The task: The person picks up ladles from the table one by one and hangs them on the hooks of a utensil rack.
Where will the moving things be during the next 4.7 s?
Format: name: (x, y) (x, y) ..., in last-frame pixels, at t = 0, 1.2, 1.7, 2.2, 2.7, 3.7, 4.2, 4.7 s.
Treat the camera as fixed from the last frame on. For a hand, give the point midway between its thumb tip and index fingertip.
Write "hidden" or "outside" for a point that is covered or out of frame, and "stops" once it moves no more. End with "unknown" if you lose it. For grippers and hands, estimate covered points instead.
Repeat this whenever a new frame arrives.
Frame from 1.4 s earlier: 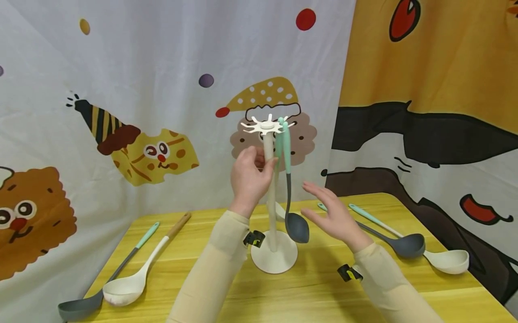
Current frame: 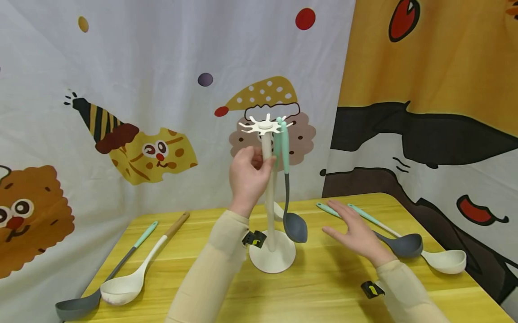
white utensil rack with hooks: (270, 193) (258, 189) stops
gray ladle with mint handle: (379, 235) (379, 235) (379, 235) (379, 235) (379, 235) (379, 235) (367, 231) (367, 230)
left hand: (271, 158) (258, 150) stops
right hand: (327, 217) (343, 216) (345, 214) (349, 213) (349, 215) (355, 224) (359, 227) (363, 232)

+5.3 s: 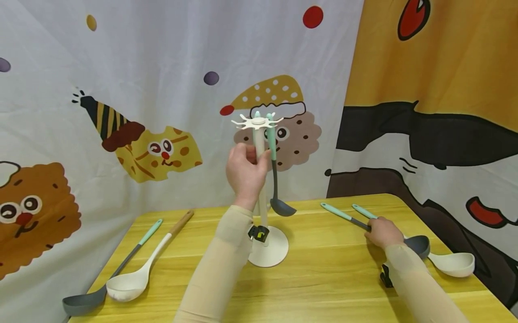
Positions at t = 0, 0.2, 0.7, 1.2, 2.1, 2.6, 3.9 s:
gray ladle with mint handle: (376, 231) (375, 232) (375, 232) (372, 234) (356, 223) (347, 216) (332, 194)
right hand: (370, 232) (371, 232) (373, 231) (369, 233) (352, 224) (345, 217) (334, 196)

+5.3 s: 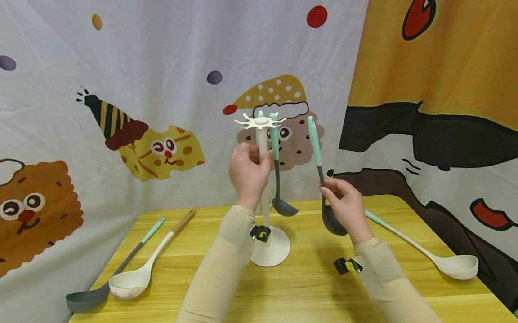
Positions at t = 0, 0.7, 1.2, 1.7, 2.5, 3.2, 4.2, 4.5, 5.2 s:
gray ladle with mint handle: (322, 180) (313, 179) (306, 177) (300, 178) (293, 180) (283, 179) stops
right hand: (323, 186) (315, 186) (308, 185) (301, 186) (294, 190) (295, 192) (300, 198) (305, 202) (317, 211)

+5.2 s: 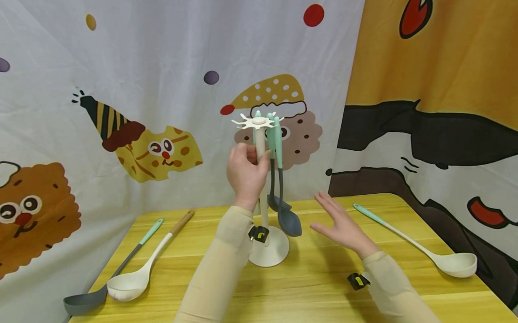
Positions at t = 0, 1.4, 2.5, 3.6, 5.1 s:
right hand: (316, 211) (347, 216) (378, 221) (395, 227) (399, 241)

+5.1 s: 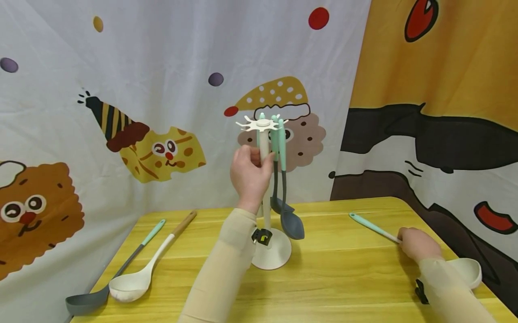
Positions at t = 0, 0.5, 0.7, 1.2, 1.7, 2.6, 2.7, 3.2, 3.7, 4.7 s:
white ladle with mint handle: (414, 249) (399, 246) (392, 243) (376, 237) (361, 226) (349, 212) (347, 210) (337, 201) (328, 194) (303, 191)
right hand: (403, 245) (388, 243) (382, 240) (366, 233) (358, 223) (346, 209) (345, 208) (337, 202) (328, 197) (302, 196)

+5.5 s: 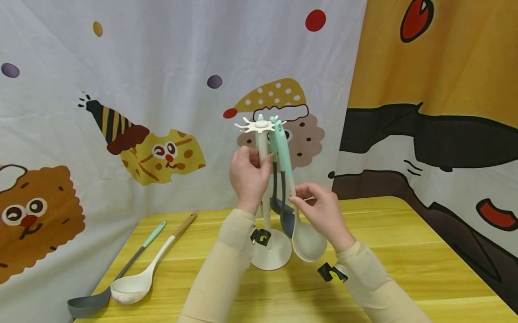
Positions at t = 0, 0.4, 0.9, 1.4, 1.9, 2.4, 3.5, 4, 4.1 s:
white ladle with mint handle: (293, 194) (290, 194) (283, 192) stops
right hand: (293, 197) (291, 198) (297, 184) (295, 160) (292, 138) (283, 122) (277, 123) stops

